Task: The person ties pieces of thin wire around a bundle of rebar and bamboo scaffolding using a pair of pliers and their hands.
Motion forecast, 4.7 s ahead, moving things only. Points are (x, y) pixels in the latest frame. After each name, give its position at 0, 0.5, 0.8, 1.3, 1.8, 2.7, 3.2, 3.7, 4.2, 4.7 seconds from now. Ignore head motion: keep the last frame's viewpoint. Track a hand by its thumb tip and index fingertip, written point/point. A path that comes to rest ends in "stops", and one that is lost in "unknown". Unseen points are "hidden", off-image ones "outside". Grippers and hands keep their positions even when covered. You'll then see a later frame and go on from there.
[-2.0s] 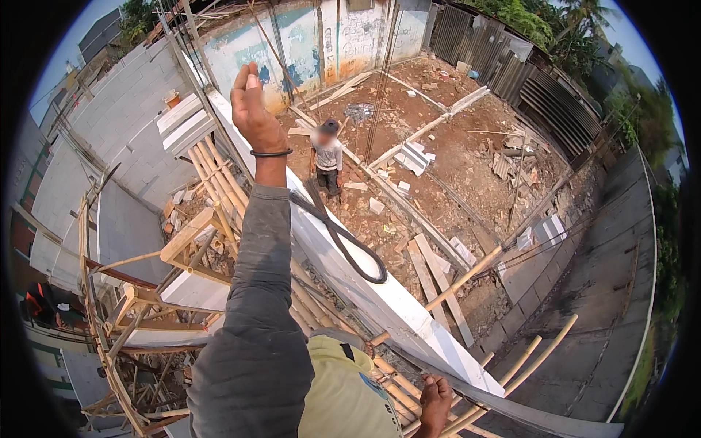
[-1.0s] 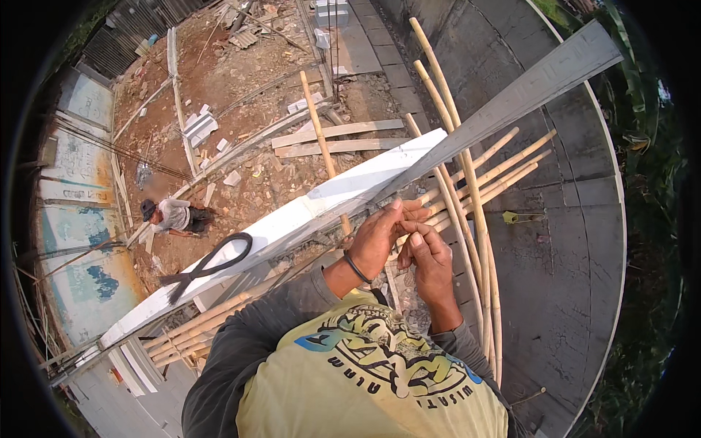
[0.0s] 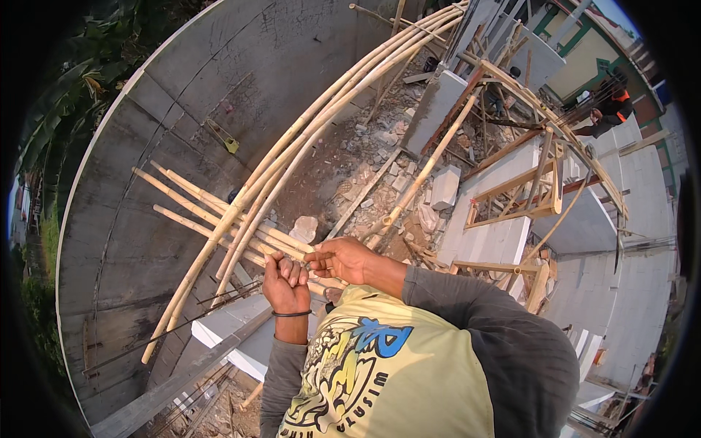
piece of thin tie wire: (303, 264) (301, 267) (285, 263) (280, 276) (281, 267) (252, 273) (247, 274) (217, 238) (206, 290) (242, 236)
left hand: (262, 256)/(277, 257) (261, 267)/(278, 270) (270, 271)/(285, 274) (291, 273)/(304, 281) (287, 271)/(296, 267) (239, 267)/(236, 262) (183, 256)/(192, 241) (230, 259)/(243, 242) (132, 291)/(135, 274) (244, 232)/(252, 226)
right hand: (320, 247)/(314, 249) (310, 245)/(303, 248) (285, 235)/(279, 238) (260, 254)/(256, 253) (267, 254)/(262, 254) (268, 273)/(265, 272) (296, 275)/(291, 272) (177, 188)/(174, 184) (244, 254)/(245, 256) (281, 237)/(282, 237)

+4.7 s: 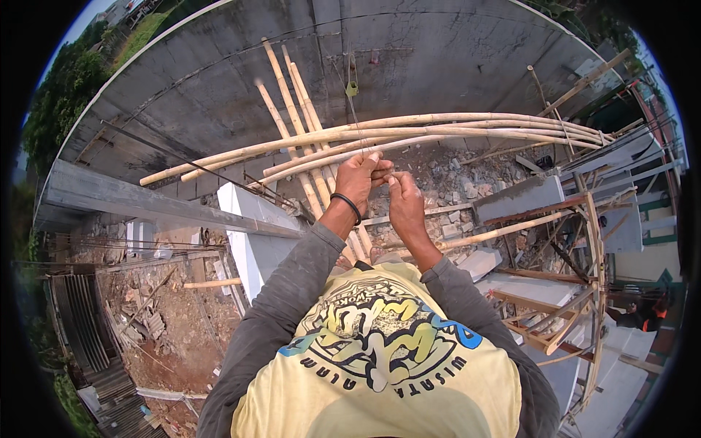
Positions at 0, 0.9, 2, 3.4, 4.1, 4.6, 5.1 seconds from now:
piece of thin tie wire: (364, 151) (397, 161) (364, 114) (345, 118) (346, 137) (371, 123) (336, 119)
left hand: (370, 149)/(375, 151) (382, 145)/(387, 144) (370, 119)/(372, 117) (171, 57)/(178, 54) (158, 54)/(168, 48) (319, 122)/(329, 126) (336, 127)/(343, 131)
right hand: (394, 178)/(391, 179) (407, 177)/(400, 180) (366, 103)/(372, 103) (465, 189)/(456, 195) (474, 218)/(471, 219) (426, 123)/(417, 120) (347, 111)/(340, 111)

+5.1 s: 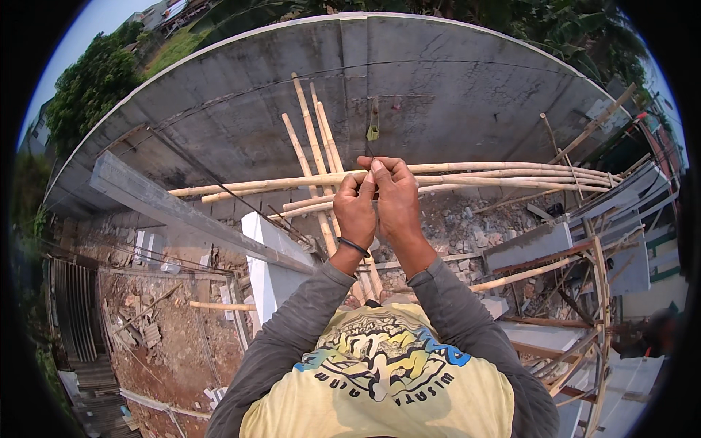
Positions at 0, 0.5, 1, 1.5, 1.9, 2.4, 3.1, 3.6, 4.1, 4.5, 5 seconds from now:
piece of thin tie wire: (369, 168) (368, 164) (363, 176) (348, 164) (358, 162) (352, 156) (336, 183) (379, 177) (371, 193) (366, 209) (392, 196)
left hand: (368, 175)/(373, 179) (368, 176)/(366, 178) (352, 159)/(366, 167) (247, 75)/(244, 85) (255, 46)/(256, 58) (254, 28)/(256, 47) (259, 65)/(266, 75) (281, 138)/(290, 143) (293, 194)/(310, 195) (297, 195)/(301, 204) (315, 200)/(319, 208)
right hand: (379, 162)/(373, 161) (376, 169)/(369, 167) (364, 188)/(360, 188) (409, 250)/(400, 246) (426, 239)/(408, 242) (411, 240)/(397, 223) (386, 242)/(377, 233) (440, 190)/(429, 193) (454, 197)/(450, 199) (453, 201)/(441, 207) (462, 198)/(457, 202)

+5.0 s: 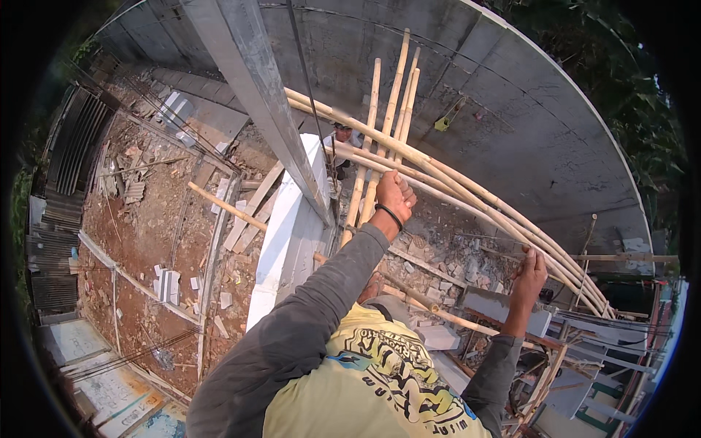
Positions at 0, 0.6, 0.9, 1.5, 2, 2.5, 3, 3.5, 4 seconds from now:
piece of thin tie wire: (473, 214) (439, 233) (451, 236) (437, 247) (415, 225) (390, 267) (395, 271) (388, 242) (392, 234)
left hand: (394, 166)/(395, 177) (382, 172)/(391, 175) (414, 196)/(423, 196) (424, 186)/(431, 193) (413, 206)/(419, 214) (381, 226)/(384, 231) (348, 224)/(356, 225) (377, 207)/(383, 210) (386, 201)/(392, 205)
right hand: (527, 257)/(519, 257) (472, 282)/(462, 287) (460, 257)/(453, 261) (448, 256)/(442, 265) (420, 266)/(420, 269) (403, 283)/(395, 291) (418, 289)/(410, 294) (402, 260)/(397, 262) (389, 259)/(391, 260)

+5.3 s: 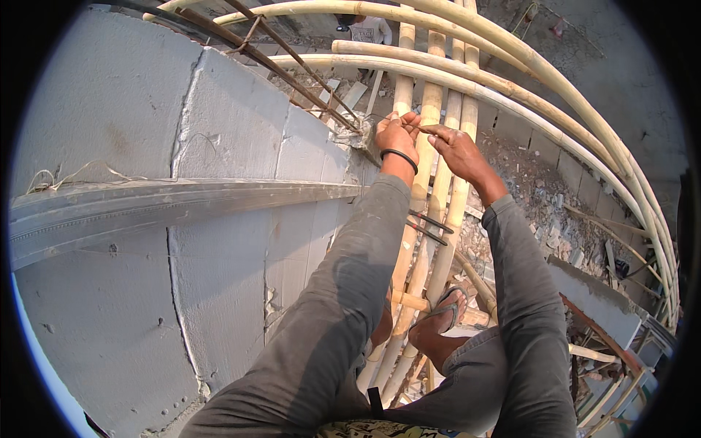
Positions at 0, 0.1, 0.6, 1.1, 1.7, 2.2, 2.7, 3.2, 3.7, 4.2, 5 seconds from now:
piece of thin tie wire: (414, 126) (407, 123) (402, 105) (393, 123) (389, 109) (373, 90) (382, 93) (342, 25) (344, 32) (367, 26) (450, 110)
left hand: (390, 115)/(397, 113) (392, 118)/(400, 117) (368, 125)/(375, 124) (353, 127)/(352, 125) (364, 125)/(362, 130) (336, 115)/(327, 104) (336, 109)/(328, 115) (312, 98)/(302, 94) (288, 69)/(279, 72) (292, 66)/(278, 74) (360, 128)/(342, 129)
right hand: (428, 139)/(422, 130) (426, 135)/(418, 127) (427, 106)/(423, 106) (424, 112)/(421, 112) (419, 103)/(414, 103) (405, 79)/(401, 77) (416, 89)/(412, 89) (395, 27)/(383, 29) (397, 31)/(388, 31) (407, 26)/(396, 22) (450, 59)/(446, 64)

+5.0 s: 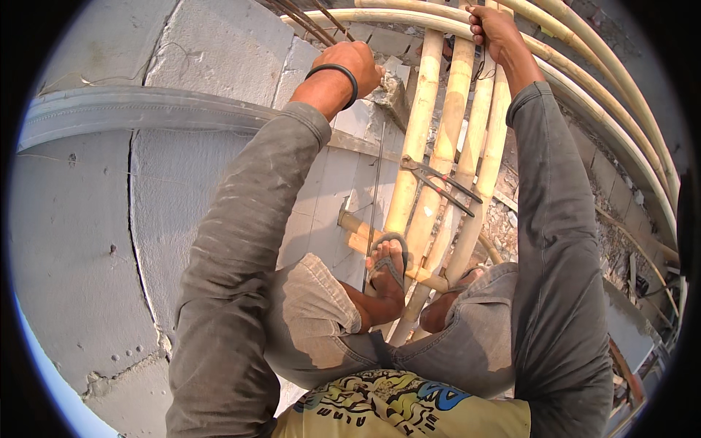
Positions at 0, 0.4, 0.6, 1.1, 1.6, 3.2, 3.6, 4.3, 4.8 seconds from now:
piece of thin tie wire: (482, 60) (483, 72) (474, 53) (474, 37) (443, 105) hidden hidden hidden hidden
loose steel rebar rod: (376, 203) (376, 203) (376, 203) (367, 204) (365, 98) hidden hidden hidden hidden
left hand: (377, 67)/(357, 70) (391, 177)/(379, 172) (386, 197)/(373, 194) (377, 185)/(379, 193) (382, 22)/(391, 34) unknown
right hand: (479, 5)/(474, 10) (490, 18)/(485, 19) (485, 10)/(479, 9) outside (410, 44)/(406, 64) unknown

